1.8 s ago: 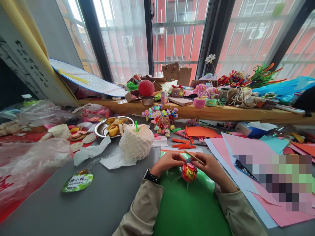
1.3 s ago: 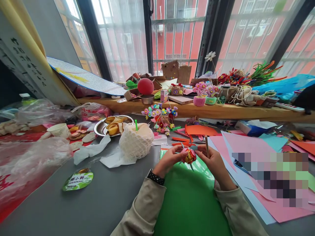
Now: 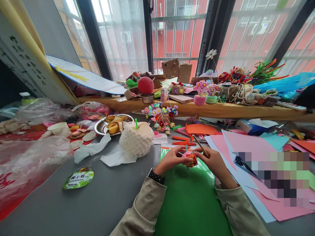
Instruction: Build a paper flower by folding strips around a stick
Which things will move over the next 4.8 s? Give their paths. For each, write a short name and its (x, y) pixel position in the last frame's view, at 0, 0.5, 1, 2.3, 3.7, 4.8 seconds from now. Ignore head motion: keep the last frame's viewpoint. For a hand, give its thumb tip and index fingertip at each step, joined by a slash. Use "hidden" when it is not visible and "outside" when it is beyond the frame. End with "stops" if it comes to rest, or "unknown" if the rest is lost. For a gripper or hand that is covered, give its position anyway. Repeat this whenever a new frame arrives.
red and yellow paper flower: (190, 159) (191, 153) (187, 149) (183, 149) (186, 149) (183, 144)
thin wooden stick: (201, 146) (198, 146) (206, 143) (205, 163) (211, 169) (210, 148)
left hand: (192, 160)/(189, 149) (190, 157)/(188, 145) (187, 149)/(184, 143) (180, 145)/(184, 149) (187, 151)/(189, 146) (185, 150)/(183, 136)
right hand: (194, 153)/(193, 153) (196, 150)/(195, 149) (197, 150)/(194, 148) (192, 156)/(192, 154) (191, 158)/(193, 159) (198, 149)/(197, 152)

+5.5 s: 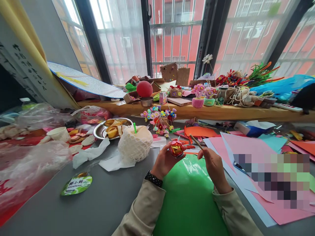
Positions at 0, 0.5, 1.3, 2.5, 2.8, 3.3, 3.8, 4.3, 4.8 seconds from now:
red and yellow paper flower: (177, 149) (173, 146) (178, 146) (186, 150) stops
thin wooden stick: (198, 144) (191, 141) (191, 140) (184, 148) (185, 149) (185, 149) (184, 149) (184, 154) (183, 155)
left hand: (172, 142)/(177, 139) (174, 145)/(173, 140) (177, 144)/(173, 138) (188, 154)/(183, 145) (190, 157)/(184, 147) (190, 155)/(183, 150) (189, 156)/(182, 150) (191, 160)/(183, 150) (189, 156)/(184, 146)
right hand: (205, 149)/(200, 159) (198, 151)/(195, 150) (198, 150)/(195, 151) (192, 155)/(190, 151) (192, 158)/(192, 155) (193, 155)/(192, 156) (193, 155)/(194, 159) (192, 159)/(196, 161) (190, 157)/(196, 156)

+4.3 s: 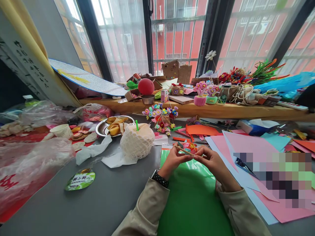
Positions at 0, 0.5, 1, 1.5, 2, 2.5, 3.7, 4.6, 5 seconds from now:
thin wooden stick: (186, 151) (184, 153) (184, 152) (184, 154) (183, 152) (185, 153) (184, 152) (183, 151) (193, 142)

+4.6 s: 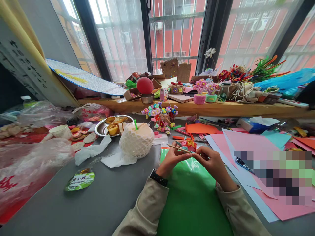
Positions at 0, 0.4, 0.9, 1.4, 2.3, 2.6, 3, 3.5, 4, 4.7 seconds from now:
thin wooden stick: (183, 149) (193, 141) (196, 139) (197, 141) (183, 145) (184, 144) (184, 144) (184, 144) stops
left hand: (191, 156)/(186, 144) (190, 153)/(184, 142) (191, 155)/(185, 143) (192, 159)/(186, 145) (186, 148)/(184, 137) (187, 149)/(185, 139) (188, 150)/(185, 140) (189, 151)/(185, 142) (190, 152)/(186, 143) (191, 154)/(188, 143)
right hand: (192, 154)/(198, 159) (196, 150)/(199, 155) (193, 152)/(199, 155) (192, 153)/(198, 156) (193, 152)/(191, 150) (193, 151)/(192, 147) (193, 152)/(193, 149) (193, 151)/(192, 151) (192, 150)/(194, 154) (193, 151)/(195, 153)

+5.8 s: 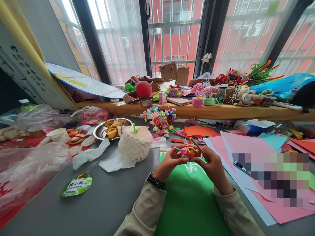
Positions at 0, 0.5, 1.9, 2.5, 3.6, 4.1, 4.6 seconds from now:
red and yellow paper flower: (190, 153) (186, 147) (193, 162) (188, 169) (189, 175) stops
thin wooden stick: (198, 147) (204, 144) (200, 146) (187, 150) (186, 154) stops
left hand: (189, 162)/(188, 149) (186, 157)/(183, 143) (189, 158)/(192, 153) (189, 158)/(190, 161) (190, 166)/(187, 162) stops
right hand: (192, 156)/(192, 149) (199, 149)/(197, 148) (198, 153)/(199, 154) (191, 158)/(193, 160) (190, 163)/(193, 166) stops

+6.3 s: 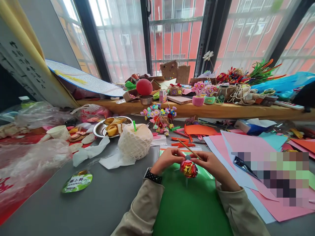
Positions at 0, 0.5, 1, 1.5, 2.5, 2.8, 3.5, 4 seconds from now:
red and yellow paper flower: (188, 168) (188, 171) (190, 156) (190, 158) (185, 152) (184, 153) (183, 152) (183, 150)
thin wooden stick: (190, 149) (190, 153) (195, 143) (198, 145) (190, 144) (185, 148) (189, 144) (192, 141)
left hand: (187, 161)/(184, 160) (187, 163)/(184, 161) (189, 155)/(190, 152) (192, 160)/(193, 154) (186, 149)/(187, 148) (185, 148)/(186, 148) (181, 145)/(185, 148) (179, 143)/(187, 146)
right hand: (191, 159)/(187, 159) (190, 162)/(193, 169) (196, 151)/(194, 152) (195, 152)/(193, 151) (195, 154)/(191, 145) (196, 158)/(185, 145) (195, 157)/(190, 141) (196, 154)/(190, 142)

